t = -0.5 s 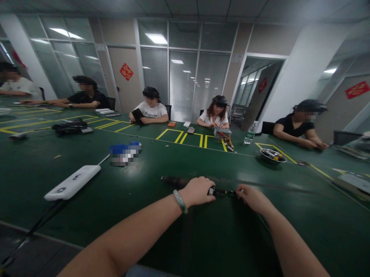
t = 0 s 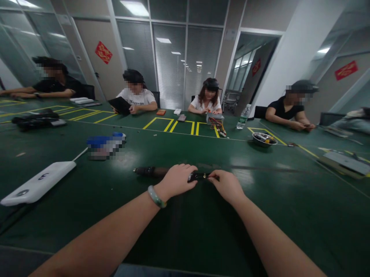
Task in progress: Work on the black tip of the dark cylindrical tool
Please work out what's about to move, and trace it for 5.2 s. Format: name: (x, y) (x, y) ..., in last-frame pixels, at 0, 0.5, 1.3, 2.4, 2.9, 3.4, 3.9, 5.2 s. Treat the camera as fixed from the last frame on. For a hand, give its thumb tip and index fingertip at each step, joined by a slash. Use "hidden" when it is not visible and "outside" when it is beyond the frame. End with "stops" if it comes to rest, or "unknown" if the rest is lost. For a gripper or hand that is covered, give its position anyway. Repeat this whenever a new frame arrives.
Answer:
left hand: (196, 181)/(197, 172) (198, 179)/(199, 175) (197, 181)/(198, 179) (197, 180)/(199, 177) (197, 180)/(198, 177) (197, 180)/(198, 179) (196, 180)/(197, 178) (199, 191)/(203, 173)

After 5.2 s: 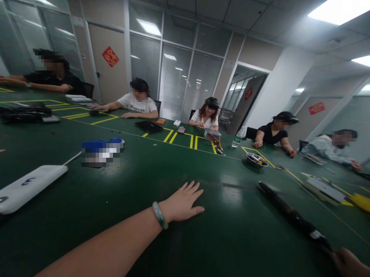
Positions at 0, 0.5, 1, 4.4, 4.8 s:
dark cylindrical electric screwdriver with cord: hidden hidden (294, 215) hidden (193, 191)

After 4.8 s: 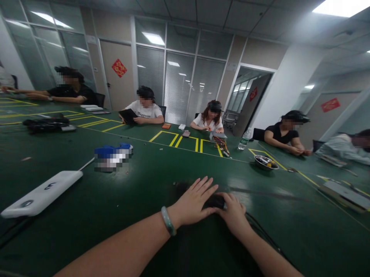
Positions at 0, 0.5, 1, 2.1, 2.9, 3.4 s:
dark cylindrical electric screwdriver with cord: (199, 195) (184, 194) stops
left hand: (216, 212)/(219, 186) (212, 207)/(213, 191) (211, 209)/(215, 202) (210, 206)/(212, 201) stops
right hand: (220, 207)/(218, 196) (217, 214)/(218, 200) (228, 216)/(228, 214) (223, 200)/(221, 200) (220, 206)/(221, 207) (220, 205)/(220, 207)

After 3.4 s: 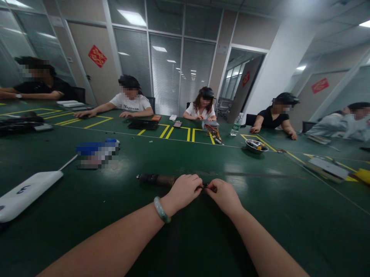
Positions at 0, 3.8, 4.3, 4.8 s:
dark cylindrical electric screwdriver with cord: (171, 182) (295, 195) (277, 187) (268, 184)
left hand: (200, 189)/(200, 189) (199, 205)/(203, 184) (199, 204)/(203, 184) (201, 205)/(203, 177)
right hand: (209, 189)/(209, 191) (234, 189)/(240, 171) unknown

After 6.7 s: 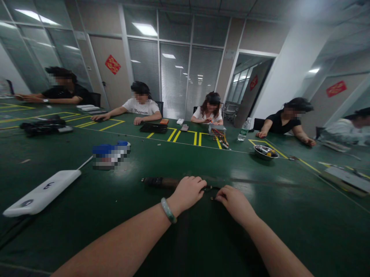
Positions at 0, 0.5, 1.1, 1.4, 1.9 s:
right hand: (219, 197)/(218, 200) (221, 197)/(219, 198) (214, 192)/(213, 192) (212, 192)/(212, 192) (211, 190)/(211, 191)

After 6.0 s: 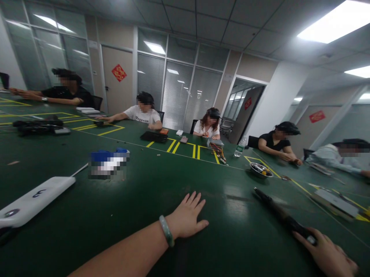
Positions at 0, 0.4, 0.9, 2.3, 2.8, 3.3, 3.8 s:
dark cylindrical electric screwdriver with cord: hidden (209, 194) (177, 199) stops
left hand: (209, 223)/(207, 200) (209, 220)/(214, 194) (206, 210)/(211, 195) (208, 215)/(208, 211) stops

